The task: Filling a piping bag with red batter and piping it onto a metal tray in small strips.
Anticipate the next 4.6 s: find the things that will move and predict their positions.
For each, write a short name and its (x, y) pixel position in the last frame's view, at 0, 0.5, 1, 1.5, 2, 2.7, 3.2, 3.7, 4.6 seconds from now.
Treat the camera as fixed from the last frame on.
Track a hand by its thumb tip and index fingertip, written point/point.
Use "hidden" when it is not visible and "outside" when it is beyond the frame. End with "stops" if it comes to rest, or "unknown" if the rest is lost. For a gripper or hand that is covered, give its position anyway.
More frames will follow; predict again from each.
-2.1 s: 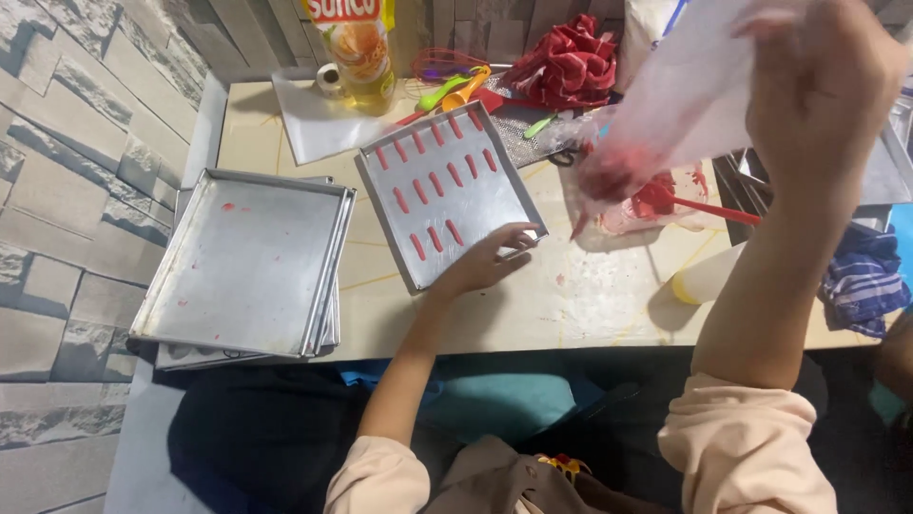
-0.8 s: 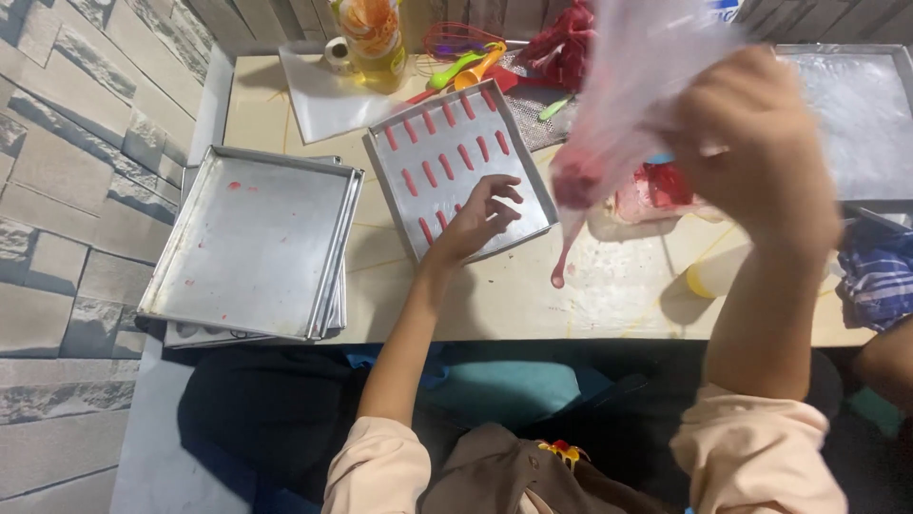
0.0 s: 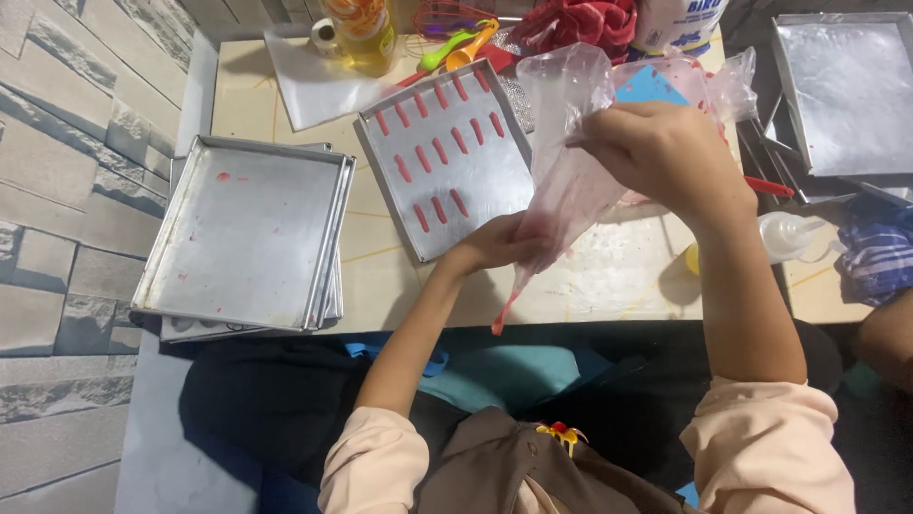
clear piping bag with red batter: (559, 200) (513, 173) (527, 184) (532, 203) (521, 197) (508, 197) (495, 194) (556, 176) (509, 188)
metal tray with red batter strips: (447, 161) (447, 161) (447, 161) (447, 161) (447, 161) (447, 161) (447, 161) (447, 161) (429, 138)
left hand: (543, 247)/(543, 238) (544, 185)/(551, 185) (530, 205)/(537, 210) (532, 199)/(530, 161) (524, 188)/(524, 169) (539, 146)/(531, 149) (498, 137)/(519, 144) (504, 189)/(507, 173) (448, 227)/(441, 208)
right hand: (582, 138)/(591, 137) (604, 188)/(637, 131) (532, 221)/(523, 219) (520, 224)/(508, 239) (521, 232)/(501, 242) (523, 203)/(507, 249) (505, 227)/(481, 254) (544, 217)/(532, 223) (565, 203)/(551, 188)

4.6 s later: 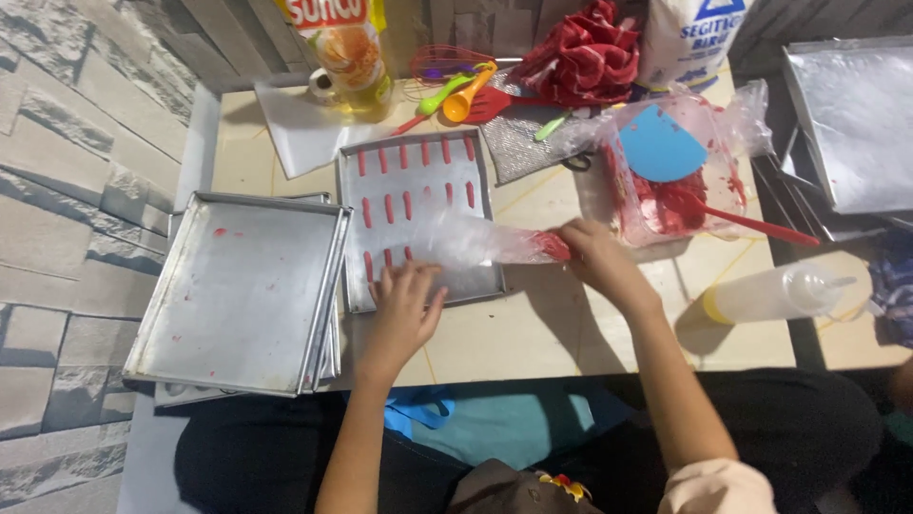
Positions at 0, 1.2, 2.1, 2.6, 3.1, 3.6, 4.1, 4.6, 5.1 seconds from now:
clear piping bag with red batter: (511, 244) (544, 278) (552, 287) (557, 285) (562, 277) (561, 278) (562, 255) (556, 249) (547, 254)
blue plastic scraper: (660, 146) (650, 150) (577, 236) (622, 256) (622, 286) stops
left hand: (446, 294)/(439, 274) (534, 331)/(544, 301) (545, 339)/(548, 339) (526, 331)/(534, 312) (540, 306)/(542, 292) (542, 302)/(539, 275) (557, 283)/(544, 268) (543, 289)/(547, 278) (534, 295)/(539, 282)
right hand: (570, 259)/(554, 244) (660, 154)/(679, 123) (613, 246)/(611, 245) (632, 264)/(646, 239) (636, 287)/(650, 258) (597, 231)/(590, 225) (584, 201)/(586, 193) (578, 189)/(583, 190) (578, 185)/(579, 177)

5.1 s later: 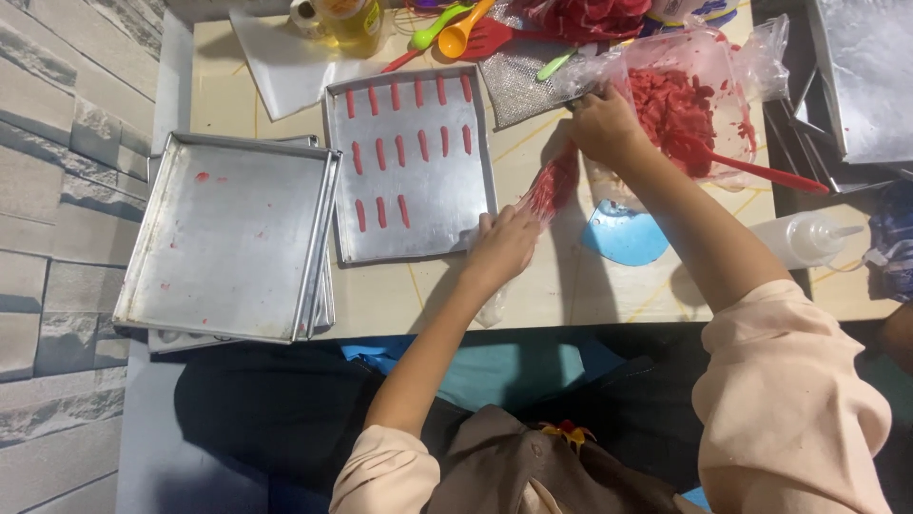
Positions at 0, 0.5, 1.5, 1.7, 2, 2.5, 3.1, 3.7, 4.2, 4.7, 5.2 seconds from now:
clear piping bag with red batter: (545, 197) (552, 195) (548, 192) (550, 189) (550, 187) (547, 217) (559, 215) (553, 215) (554, 224) (563, 188) (559, 199)
blue plastic scraper: (625, 234) (625, 234) (625, 234) (625, 234) (625, 234) (624, 235) (585, 184) (553, 176) (540, 188) (546, 204) (544, 194)
left hand: (531, 239)/(536, 226) (531, 227)/(532, 216) (528, 242)/(541, 219) (536, 239)/(536, 210) (541, 241)/(549, 211) (553, 278)/(553, 238) (549, 282)/(548, 266) (544, 277)/(540, 258) (551, 275)/(566, 248) (536, 280)/(533, 273) (541, 281)/(540, 276)
right hand: (581, 123)/(583, 114) (583, 133)/(587, 128) (569, 134)/(581, 119) (580, 120)/(580, 103) (599, 227)/(618, 201) (613, 247)/(602, 173) (604, 171)/(605, 167) (564, 172)/(569, 158) (572, 183)/(557, 179) (555, 226)/(549, 215) (565, 211)/(546, 198)

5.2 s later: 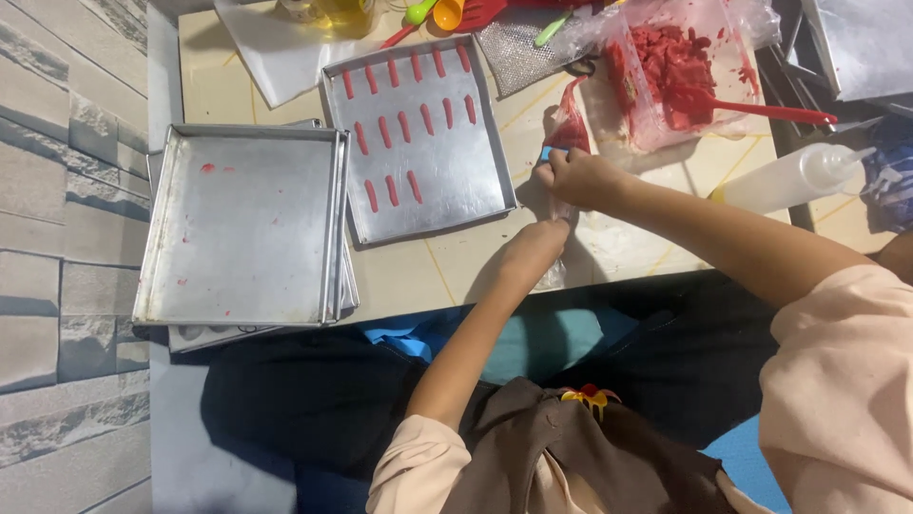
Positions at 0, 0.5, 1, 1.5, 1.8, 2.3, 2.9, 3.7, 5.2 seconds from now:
clear piping bag with red batter: (565, 164) (560, 186) (561, 184) (546, 179) (551, 174) (580, 156) (576, 152) (575, 155) (559, 140)
blue plastic scraper: (553, 156) (554, 151) (556, 136) (609, 154) (589, 171) (556, 189) (548, 180) (558, 138) (553, 168)
left hand: (555, 244)/(554, 240) (549, 249)/(551, 249) (545, 251)/(555, 252) (526, 257)/(529, 238) (519, 234)/(521, 208) (559, 241)/(548, 242) (563, 239)/(568, 241) (569, 312)/(572, 322) (542, 208)/(545, 219)
right hand: (570, 178)/(552, 165) (576, 158)/(559, 156) (564, 141)/(555, 136) (607, 141)/(604, 120) (598, 164)/(598, 157) (567, 209)/(564, 194) (565, 200)/(555, 185) (571, 150)/(560, 145) (574, 175)/(563, 169)

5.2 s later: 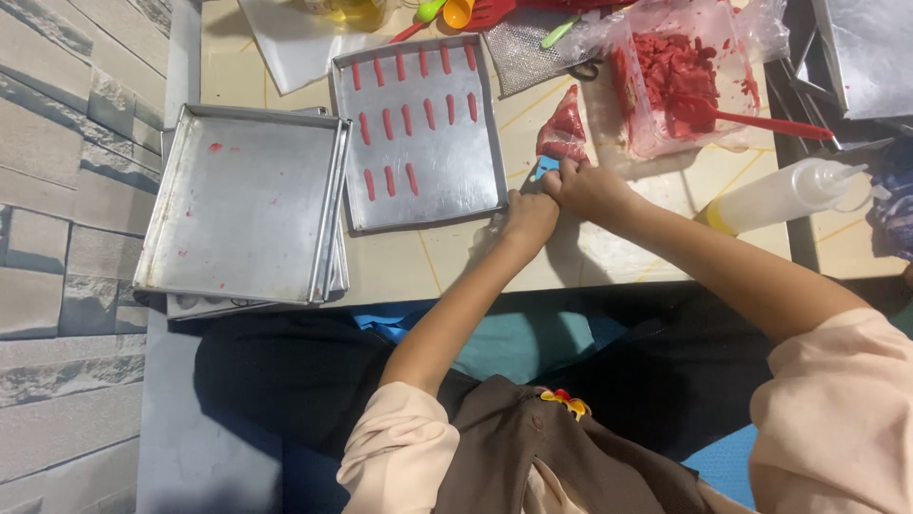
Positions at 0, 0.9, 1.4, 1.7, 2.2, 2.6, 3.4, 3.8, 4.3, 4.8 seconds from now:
clear piping bag with red batter: (561, 143) (564, 143) (558, 148) (569, 146) (590, 129) (587, 131) (571, 153) (564, 135) stops
blue plastic scraper: (546, 168) (562, 174) (557, 178) (579, 160) (558, 150) (558, 148) (575, 144) (566, 160) (574, 157) (570, 153)
left hand: (539, 209)/(542, 220) (549, 214)/(550, 225) (546, 217)/(548, 221) (541, 208)/(546, 205) (545, 195)/(545, 206) (553, 192)/(548, 202) (543, 205)/(543, 211) (548, 217)/(553, 219) (550, 215)/(552, 222) (550, 215)/(551, 226)
right hand: (572, 178)/(562, 171) (589, 183)/(573, 179) (587, 180)/(565, 175) (620, 163)/(620, 166) (586, 158)/(565, 148) (585, 157)/(566, 148) (623, 153)/(610, 143) (592, 169)/(574, 163) (592, 168)/(574, 157) (581, 162)/(567, 149)

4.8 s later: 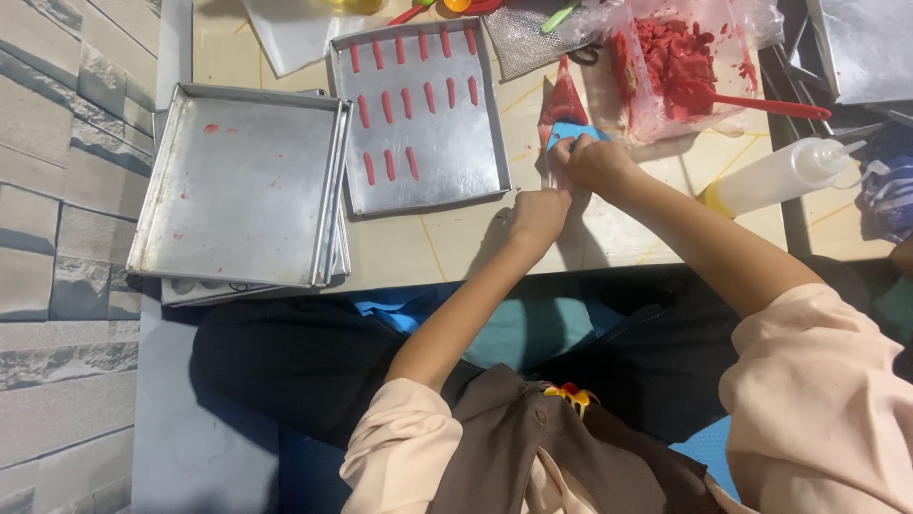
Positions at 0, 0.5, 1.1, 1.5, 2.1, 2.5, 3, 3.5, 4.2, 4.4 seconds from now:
clear piping bag with red batter: (561, 117) (565, 118) (565, 107) (565, 110) (565, 117) (563, 118) (563, 111) (561, 118) (560, 143) (559, 143)
blue plastic scraper: (572, 136) (554, 148) (555, 122) (545, 119) (543, 122) (542, 116) (595, 134) (623, 158) stops
left hand: (550, 200)/(551, 211) (559, 175)/(556, 178) (546, 186)/(543, 200) (546, 192)/(544, 204) (540, 201)/(542, 212) (538, 207)/(539, 213) (516, 165)/(518, 158) (541, 192)/(551, 172) (459, 216)/(455, 192) (436, 207)/(434, 189)
right hand: (581, 146)/(568, 133) (582, 151)/(559, 140) (573, 131)/(554, 120) (572, 132)/(551, 116) (575, 137)/(549, 120) (568, 132)/(547, 113) (632, 146)/(611, 124) (564, 139)/(536, 164) (558, 131)/(548, 121) (555, 135)/(549, 127)

